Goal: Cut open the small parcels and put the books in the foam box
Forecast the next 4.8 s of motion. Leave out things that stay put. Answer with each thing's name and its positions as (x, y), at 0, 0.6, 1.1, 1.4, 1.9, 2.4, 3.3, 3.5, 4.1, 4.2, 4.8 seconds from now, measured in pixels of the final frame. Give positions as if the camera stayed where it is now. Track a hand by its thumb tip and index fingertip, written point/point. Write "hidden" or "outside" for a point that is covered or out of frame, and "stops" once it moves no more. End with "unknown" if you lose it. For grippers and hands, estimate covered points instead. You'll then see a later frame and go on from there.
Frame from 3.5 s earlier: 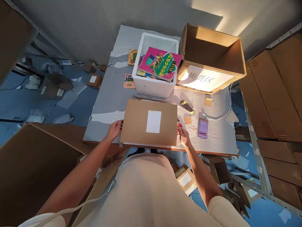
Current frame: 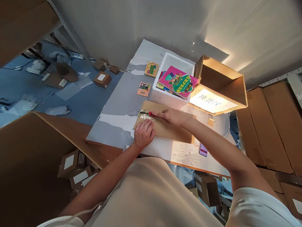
red and black utility knife: (155, 114) (173, 122) (216, 136) (209, 139) (199, 137) (201, 139) (195, 147) (198, 135) (188, 135) (187, 149) (185, 159)
left hand: (153, 130)/(154, 124) (152, 131)/(154, 124) (152, 130)/(154, 123) (167, 139)/(164, 120) (171, 141)/(169, 118) (169, 143)/(167, 119) (156, 104)/(152, 101) (149, 111)/(144, 112) (149, 142)/(143, 136) (151, 131)/(146, 123) (151, 103)/(148, 97)
right hand: (162, 119)/(151, 114) (185, 126)/(171, 122) (226, 143)/(215, 134) (215, 145)/(211, 134) (206, 144)/(202, 133) (209, 145)/(203, 133) (202, 151)/(199, 146) (200, 137)/(199, 135) (190, 138)/(186, 134) (191, 151)/(186, 148) (191, 160)/(188, 153)

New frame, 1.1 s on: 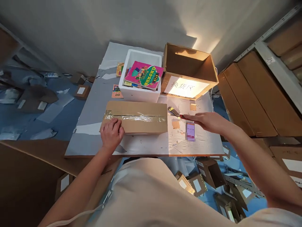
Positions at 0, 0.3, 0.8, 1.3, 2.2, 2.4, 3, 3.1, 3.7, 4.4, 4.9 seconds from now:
taped brown cardboard parcel: (136, 118) (136, 118) (138, 117) (137, 119) (135, 118) (137, 119) (134, 123) (134, 123) (133, 122) (130, 116) (131, 115)
red and black utility knife: (187, 118) (185, 122) (178, 123) (179, 124) (173, 134) (173, 122) (160, 124) (162, 139) (163, 148) (172, 118) (170, 126)
left hand: (121, 128)/(122, 121) (137, 133)/(131, 115) (143, 134)/(136, 112) (142, 136)/(135, 113) (120, 102)/(119, 100) (114, 110)/(112, 113) (118, 141)/(114, 137) (118, 130)/(115, 123) (116, 101)/(113, 96) (127, 128)/(123, 111) (133, 132)/(124, 110)
right hand: (193, 121)/(182, 115) (186, 127)/(184, 117) (179, 128)/(177, 118) (181, 128)/(175, 118) (174, 135)/(174, 131) (170, 123)/(171, 121) (158, 126)/(158, 123) (162, 139)/(159, 136) (163, 147)/(163, 141) (170, 119)/(170, 115) (172, 125)/(170, 116)

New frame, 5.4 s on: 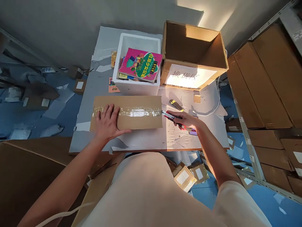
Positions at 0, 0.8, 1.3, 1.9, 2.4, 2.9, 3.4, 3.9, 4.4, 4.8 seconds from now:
taped brown cardboard parcel: (127, 113) (129, 115) (131, 132) (132, 127) (132, 127) (133, 133) (135, 118) stops
red and black utility knife: (174, 119) (170, 121) (169, 122) (165, 127) (165, 145) (174, 117) (167, 101) (116, 113) (130, 113) (181, 116)
left hand: (131, 130)/(120, 108) (110, 130)/(104, 123) (106, 126)/(107, 130) (105, 129)/(110, 126) (110, 148)/(112, 143) (101, 127)/(100, 134) (122, 133)/(120, 121) stops

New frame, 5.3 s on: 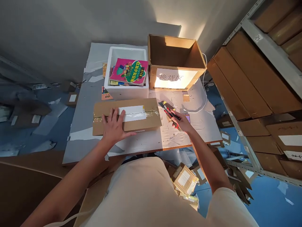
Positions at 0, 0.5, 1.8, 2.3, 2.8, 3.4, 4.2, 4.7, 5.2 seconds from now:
taped brown cardboard parcel: (127, 117) (126, 117) (123, 119) (125, 121) (125, 121) (120, 118) stops
red and black utility knife: (170, 113) (168, 113) (151, 108) (153, 125) (148, 150) (157, 108) (163, 113) (178, 122) (163, 126)
left hand: (136, 132)/(124, 111) (136, 131)/(124, 111) (95, 138)/(98, 134) (107, 139)/(107, 134) (117, 96)/(117, 91) (97, 133)/(87, 123) (118, 132)/(105, 115) (119, 131)/(106, 114) (114, 132)/(107, 120)
right hand: (171, 118)/(169, 110) (171, 116)/(167, 109) (149, 110)/(151, 108) (150, 129)/(150, 126) (149, 149)/(148, 145) (155, 110)/(156, 109) (163, 120)/(159, 112) (177, 122)/(174, 117) (162, 126)/(161, 124)

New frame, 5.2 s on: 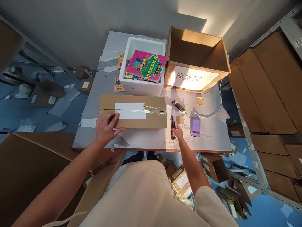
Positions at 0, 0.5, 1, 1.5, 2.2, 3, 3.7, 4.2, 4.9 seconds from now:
taped brown cardboard parcel: (133, 112) (135, 112) (137, 109) (134, 110) (134, 112) (135, 119) (141, 126) (141, 124) (126, 111)
blue children's book: hidden hidden hidden hidden (120, 130) (120, 130) (121, 122) (117, 124) hidden
white sheet of wrapping paper: hidden hidden hidden hidden hidden hidden (130, 129) (134, 129) (65, 16)
left hand: (124, 127)/(118, 114) (125, 128)/(123, 118) (123, 129)/(119, 116) unknown
right hand: (171, 127)/(170, 125) (149, 111)/(150, 99) (154, 87)/(154, 84) (157, 124)/(154, 117) (151, 124)/(148, 122) (157, 135)/(167, 119) (121, 123)/(121, 125) (124, 127)/(126, 127) (131, 39)/(128, 30)

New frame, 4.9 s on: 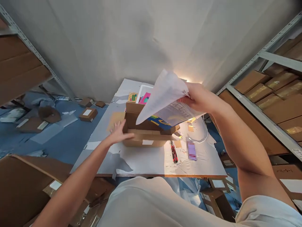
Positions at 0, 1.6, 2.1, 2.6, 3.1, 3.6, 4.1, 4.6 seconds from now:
taped brown cardboard parcel: (143, 131) (138, 124) stops
blue children's book: (172, 114) (167, 134) (156, 144) (169, 150) (163, 141) (162, 139) (173, 140) (163, 130)
white sheet of wrapping paper: (163, 93) hidden (111, 154) stops
right hand: (177, 98)/(173, 95) (173, 149)/(175, 140) (178, 126)/(175, 123) (180, 116)/(170, 113) (175, 115)/(174, 119) (173, 118)/(174, 121) (192, 109)/(177, 113) (176, 112)/(174, 113)

